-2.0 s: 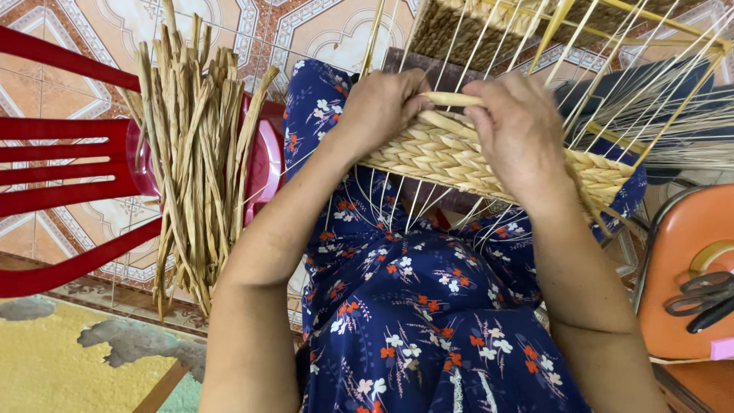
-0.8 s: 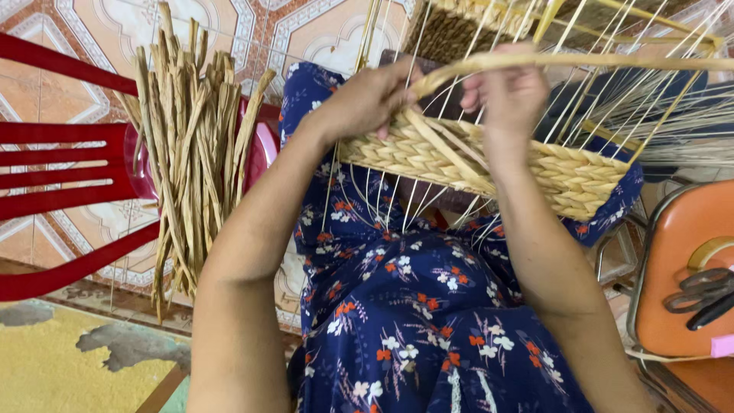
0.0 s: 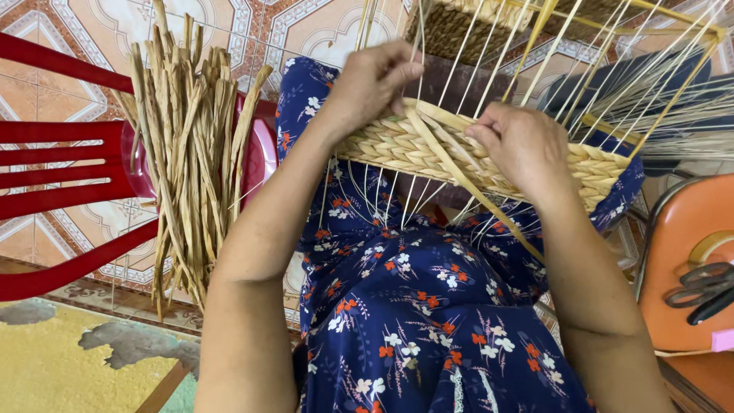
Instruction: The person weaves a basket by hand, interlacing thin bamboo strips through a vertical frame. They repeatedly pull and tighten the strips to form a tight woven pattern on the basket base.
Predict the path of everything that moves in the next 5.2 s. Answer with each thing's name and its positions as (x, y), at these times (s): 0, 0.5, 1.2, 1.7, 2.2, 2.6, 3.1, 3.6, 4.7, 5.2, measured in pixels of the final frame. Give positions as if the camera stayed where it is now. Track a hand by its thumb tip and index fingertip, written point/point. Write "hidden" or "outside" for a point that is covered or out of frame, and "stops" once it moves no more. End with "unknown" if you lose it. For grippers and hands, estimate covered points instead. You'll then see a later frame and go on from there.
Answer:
dried water hyacinth strand: (459, 120) (456, 116) (454, 138) (480, 192) (456, 140) (472, 104) (534, 46) (492, 127) hidden hidden
dried water hyacinth strand: (476, 193) (478, 125) (540, 48) (470, 122) (477, 120) (467, 130) (471, 155) (499, 180) (551, 74) (601, 85)
left hand: (417, 70)/(421, 70) (429, 103)/(434, 103) (433, 95)/(428, 94) (450, 110)/(456, 105) (441, 88)/(442, 84) (457, 108)/(445, 106) (445, 95)/(439, 98) (460, 92)/(461, 103) (473, 112)/(463, 107) (477, 115)/(470, 115)
right hand: (469, 131)/(486, 132) (460, 135)/(463, 120) (474, 88)/(470, 88) (460, 132)/(474, 114) (458, 161)/(470, 152) (482, 119)/(485, 114) (506, 94)/(496, 92) (498, 138)/(509, 135) (491, 111)/(491, 101) (496, 119)/(495, 116)

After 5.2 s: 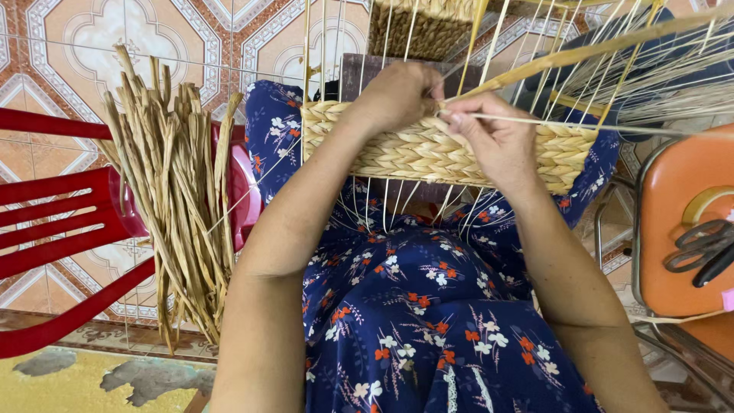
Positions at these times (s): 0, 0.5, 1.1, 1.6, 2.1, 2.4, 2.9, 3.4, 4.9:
partly woven basket on wire frame: (442, 147) (440, 148) (445, 144) (429, 167) (428, 169) (429, 176) (429, 172) (436, 172) (436, 168)
dried water hyacinth strand: hidden hidden hidden hidden (463, 165) (470, 178) (476, 182) (466, 173) (483, 130)
dried water hyacinth strand: (562, 57) (521, 85) (474, 117) (464, 98) (455, 81) (464, 96) (545, 145) (552, 168) (486, 161)
left hand: (441, 108)/(434, 108) (446, 99)/(443, 102) (446, 115)/(451, 102) (430, 111)/(421, 120) (429, 124)/(427, 129) (431, 132)/(432, 136) (433, 122)/(434, 119) (445, 139)/(456, 124) (457, 117)/(459, 121)
right hand: (456, 110)/(454, 107) (451, 119)/(462, 118) (480, 115)/(496, 107) (450, 108)/(442, 96) (457, 99)/(451, 87) (465, 146)/(464, 143) (493, 172)/(488, 172) (479, 191)/(462, 184) (500, 134)/(502, 116)

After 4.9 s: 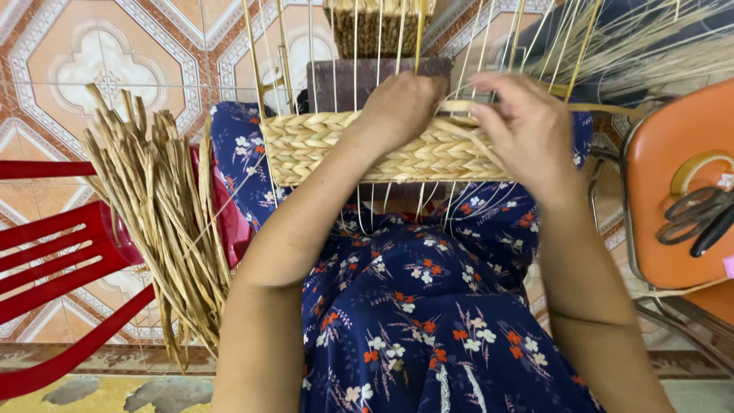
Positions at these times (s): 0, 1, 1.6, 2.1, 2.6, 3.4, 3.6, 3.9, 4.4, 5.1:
partly woven basket on wire frame: (419, 151) (423, 153) (416, 146) (414, 143) (414, 151) (417, 152) (414, 149) (415, 146) (411, 145) (404, 145)
dried water hyacinth strand: (461, 107) hidden hidden (490, 113) (492, 104) (497, 128) (504, 133) (501, 127) (511, 107) (579, 94)
dried water hyacinth strand: (470, 138) (526, 51) (479, 101) (479, 120) (483, 115) (490, 107) (497, 106) (491, 109) hidden hidden
left hand: (434, 97)/(438, 101) (448, 99)/(442, 103) (449, 101)/(447, 103) (430, 72)/(434, 66) (465, 103)/(461, 107) (465, 99)/(461, 102) (466, 105)/(475, 102) (459, 72)/(462, 83) (485, 111)/(483, 90) (474, 98)/(476, 99)
right hand: (477, 108)/(476, 90) (475, 103)/(477, 101) (492, 103)/(499, 86) (509, 108)/(523, 107) (498, 110)/(506, 106) (495, 98)/(497, 89) (511, 113)/(524, 103) (510, 118)/(527, 115) (520, 110)/(521, 105) (497, 104)/(499, 89)

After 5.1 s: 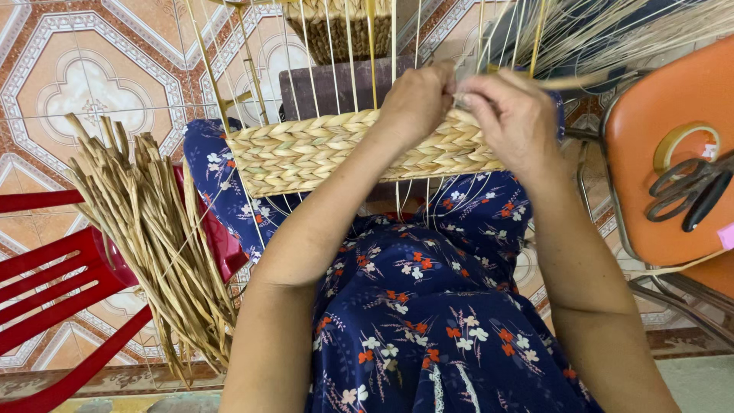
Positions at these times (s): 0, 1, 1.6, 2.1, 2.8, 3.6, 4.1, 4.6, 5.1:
partly woven basket on wire frame: (384, 147) (382, 142) (382, 142) (379, 143) (384, 148) (369, 151) stops
dried water hyacinth strand: (550, 83) (519, 106) (519, 106) (519, 106) (519, 106) hidden hidden hidden hidden
long dried water hyacinth strand: hidden hidden hidden (109, 146) (559, 192) (461, 108) (460, 117) (474, 129) (501, 65)
left hand: (448, 94)/(450, 95) (125, 157)/(117, 143) (208, 188)/(195, 192) (132, 155)/(149, 155) (445, 200)/(446, 181) (443, 106)/(437, 102) (440, 124)/(436, 126) (440, 98)/(446, 91) (451, 101)/(451, 107)
right hand: (470, 99)/(470, 84) (580, 99)/(583, 95) (559, 100)/(564, 97) (500, 128)/(493, 109) (684, 88)/(689, 72) (467, 105)/(468, 100) (448, 113)/(450, 100) (480, 142)/(488, 131) (474, 100)/(473, 99)

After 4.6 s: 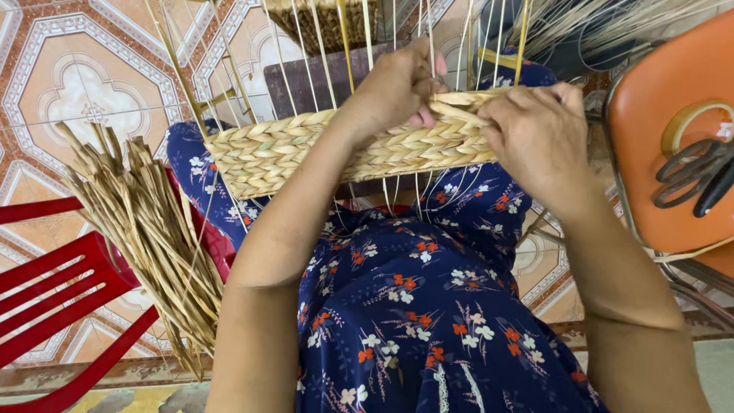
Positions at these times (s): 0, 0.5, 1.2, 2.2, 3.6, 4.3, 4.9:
long dried water hyacinth strand: (470, 115) (496, 45) (494, 96) (484, 77) (519, 97) (523, 89) (508, 100)
left hand: (433, 83)/(440, 76) (446, 86)/(446, 92) (459, 81)/(465, 85) (474, 82)/(468, 85) (473, 69)/(480, 78) (473, 70)/(466, 52) (490, 81)/(480, 86)
right hand: (477, 128)/(485, 115) (470, 84)/(468, 82) (496, 90)/(516, 84) (500, 83)/(507, 77) (534, 96)/(549, 94) (556, 77)/(563, 78) (531, 87)/(533, 81)

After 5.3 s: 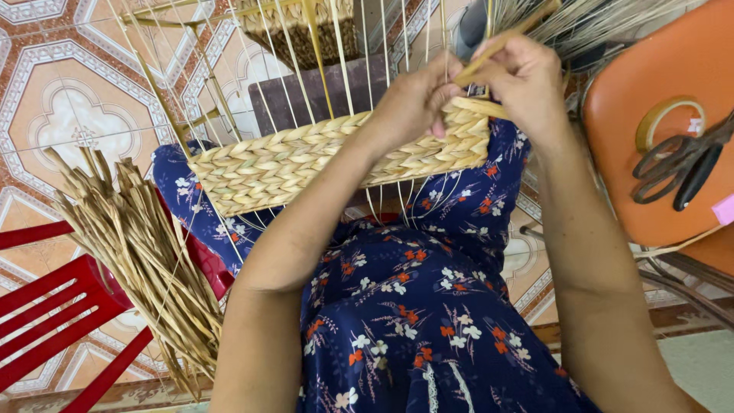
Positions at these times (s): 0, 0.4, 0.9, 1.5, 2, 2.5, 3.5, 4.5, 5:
long dried water hyacinth strand: (484, 107) (495, 128) (495, 122) (525, 100) (488, 70) (454, 36) (455, 37) (460, 35) (530, 71)
left hand: (461, 91)/(460, 90) (469, 83)/(473, 70) (460, 73)/(462, 63) (472, 102)/(478, 82) (475, 122)/(457, 120) (466, 109)/(469, 73) (465, 110)/(466, 72) (474, 100)/(468, 89) (463, 80)/(460, 77)
right hand: (482, 65)/(479, 64) (493, 86)/(501, 70) (498, 97)/(503, 86) (544, 105)/(551, 98) (520, 60)/(520, 45) (502, 72)/(481, 55) (499, 76)/(499, 68) (483, 87)/(486, 78) (569, 60)/(553, 44)

